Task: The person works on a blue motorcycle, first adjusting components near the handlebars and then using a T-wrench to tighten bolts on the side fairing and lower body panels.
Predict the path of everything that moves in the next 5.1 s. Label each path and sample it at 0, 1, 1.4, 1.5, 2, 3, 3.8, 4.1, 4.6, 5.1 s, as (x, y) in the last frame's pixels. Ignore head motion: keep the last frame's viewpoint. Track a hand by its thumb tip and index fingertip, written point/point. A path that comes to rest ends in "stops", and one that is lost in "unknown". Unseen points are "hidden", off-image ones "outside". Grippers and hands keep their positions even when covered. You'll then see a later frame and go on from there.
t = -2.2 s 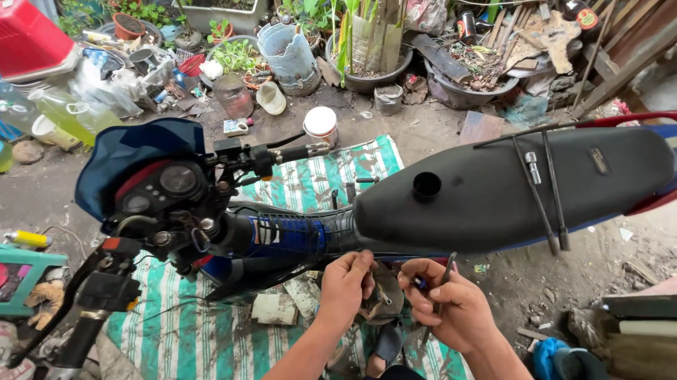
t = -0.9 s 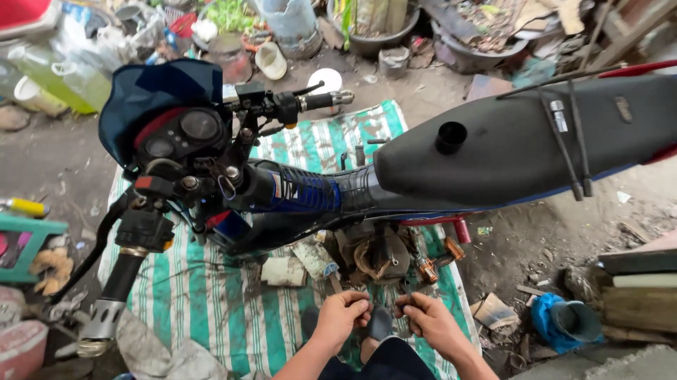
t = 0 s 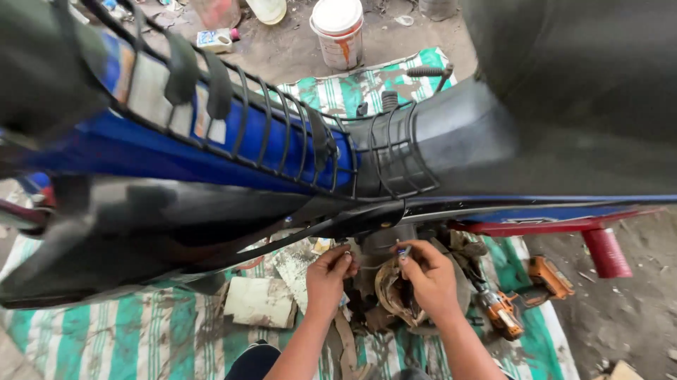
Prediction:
dark L-shaped hex key: (408, 251) (400, 244) (412, 260) (412, 260) (417, 263) (421, 263) (415, 272) (414, 271) (419, 275) (416, 277)
blue-headed bolt: (402, 250) (389, 234) (403, 242) (403, 244) (410, 248) (415, 252) (409, 255) (410, 256) (415, 260) (407, 260)
left hand: (347, 259)/(350, 249) (335, 240)/(337, 234) (343, 237)/(345, 234) (344, 236)/(347, 233) (348, 226)/(353, 226) (363, 236)/(366, 234) (344, 242)/(379, 250) (373, 247)/(374, 237) (351, 238)/(352, 240) (347, 237)/(348, 236)
right hand: (403, 258)/(398, 251) (395, 239)/(393, 230) (406, 248)/(407, 239) (409, 250)/(409, 242) (416, 254)/(416, 245) (421, 257)/(420, 249) (412, 262)/(412, 254) (413, 262)/(412, 254) (419, 265)/(419, 256) (414, 264)/(409, 255)

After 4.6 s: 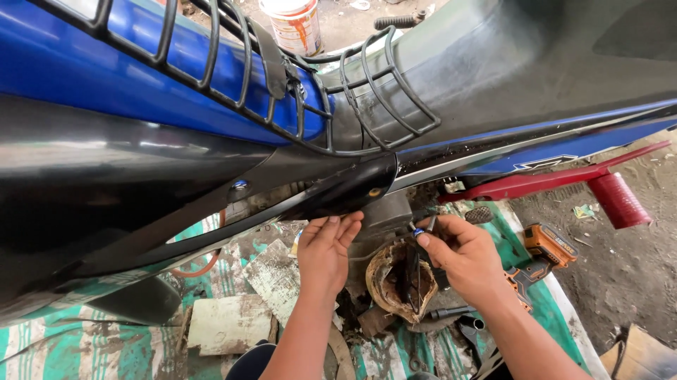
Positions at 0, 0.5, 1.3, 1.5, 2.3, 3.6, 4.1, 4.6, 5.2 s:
dark L-shaped hex key: (423, 249) (419, 252) (421, 255) (422, 255) (415, 247) (419, 243) (405, 221) (391, 200) (370, 206)
blue-headed bolt: (417, 231) (406, 233) (411, 237) (410, 238) (396, 223) (398, 214) (385, 204) (375, 195) (370, 189)
left hand: (336, 217)/(338, 220) (332, 216)/(333, 215) (276, 218)/(347, 212) (273, 217)/(353, 224) (272, 216)/(366, 222) (290, 212)/(355, 191) (299, 205)/(362, 191) (315, 202)/(362, 187) (311, 197)/(356, 182)
right hand: (422, 236)/(421, 227) (415, 236)/(408, 227) (419, 239)/(413, 231) (418, 240)/(411, 233) (401, 227)/(397, 217) (404, 217)/(400, 207) (392, 212)/(389, 204) (382, 203)/(380, 194) (372, 200)/(373, 189)

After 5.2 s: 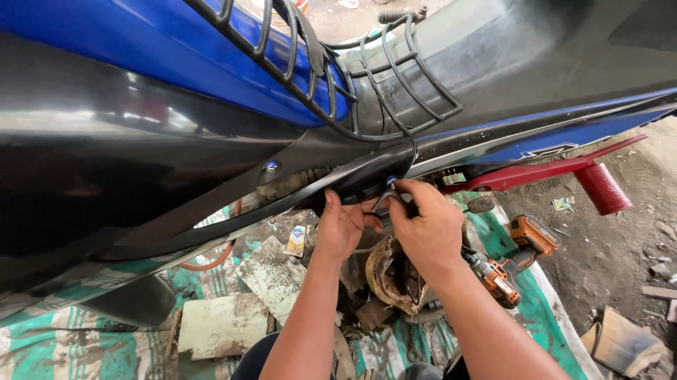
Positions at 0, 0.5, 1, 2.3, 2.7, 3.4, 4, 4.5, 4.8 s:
left hand: (327, 191)/(373, 175) (329, 198)/(374, 186) (325, 196)/(376, 189) (345, 193)/(380, 182) (347, 192)/(378, 183) (355, 191)/(380, 187) (356, 193)/(376, 185) stops
right hand: (394, 192)/(395, 181) (396, 185)/(397, 187) (395, 190)/(399, 186) (393, 186)/(400, 194) stops

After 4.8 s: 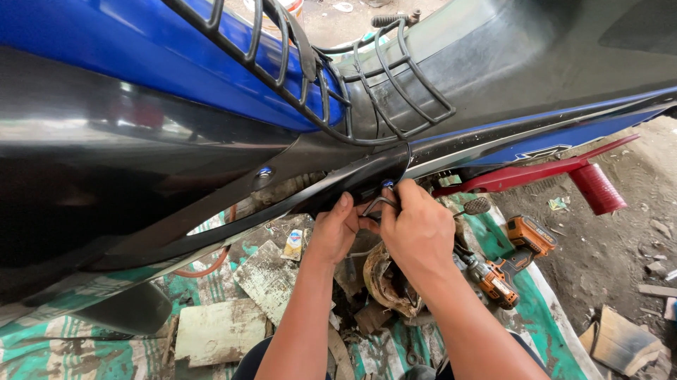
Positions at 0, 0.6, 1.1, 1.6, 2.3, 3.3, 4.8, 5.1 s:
dark L-shaped hex key: (383, 202) (386, 199) (380, 195) (382, 194) (382, 199) (375, 191) (426, 255) (407, 238)
left hand: (352, 196)/(371, 188) (351, 195)/(371, 192) (343, 194)/(362, 201) (348, 188)/(362, 219) (350, 192)/(363, 178) (348, 185)/(368, 181) (354, 186)/(366, 181) (353, 187)/(374, 190)
right hand: (386, 190)/(397, 204) (389, 187)/(395, 209) (378, 190)/(385, 186) (384, 191)/(389, 185) (383, 187)/(393, 205) (381, 193)/(392, 196) (434, 266)/(416, 255) (413, 248)/(399, 252)

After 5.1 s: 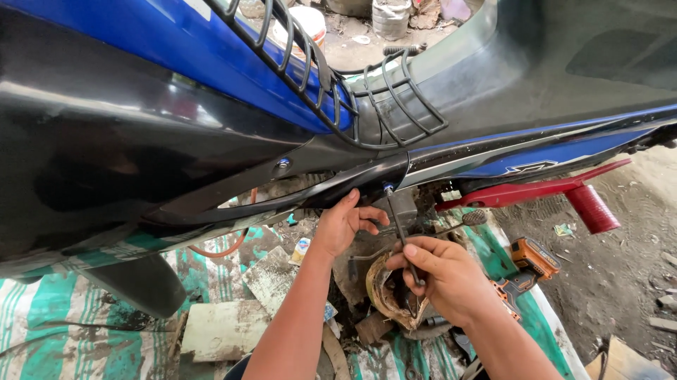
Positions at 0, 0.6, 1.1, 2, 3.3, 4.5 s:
left hand: (357, 191)/(377, 198) (357, 192)/(381, 208) (355, 192)/(383, 216) (351, 190)/(385, 218) (355, 202)/(380, 203) (367, 209)/(376, 199)
right hand: (408, 247)/(396, 251) (401, 244)/(389, 244) (403, 229)/(392, 232) (400, 224)/(398, 227) (400, 227)/(394, 227) (402, 219)/(398, 219)

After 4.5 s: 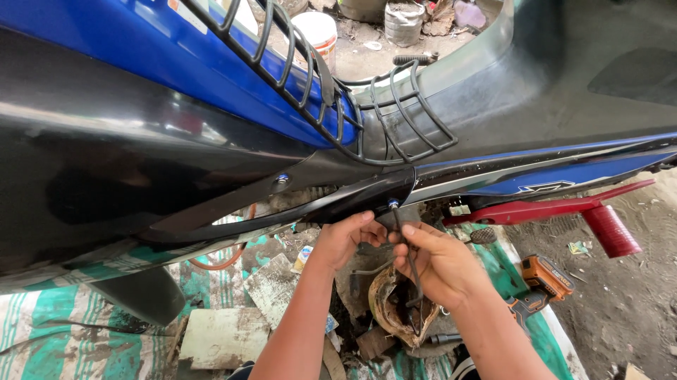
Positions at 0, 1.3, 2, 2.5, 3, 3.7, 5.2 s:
dark L-shaped hex key: (408, 256) (403, 249) (405, 252) (405, 249) (404, 247) (410, 244) (392, 252)
left hand: (370, 217)/(380, 208) (376, 219)/(383, 227) (375, 214)/(382, 226) (376, 214)/(382, 223) (375, 214)/(383, 225) (373, 207)/(382, 223) (389, 245)/(395, 248)
right hand: (405, 230)/(402, 230) (399, 228)/(397, 223) (400, 221)/(399, 218) (401, 219)/(396, 213) (398, 216)/(399, 216) (402, 239)/(402, 207) (392, 290)/(393, 247)

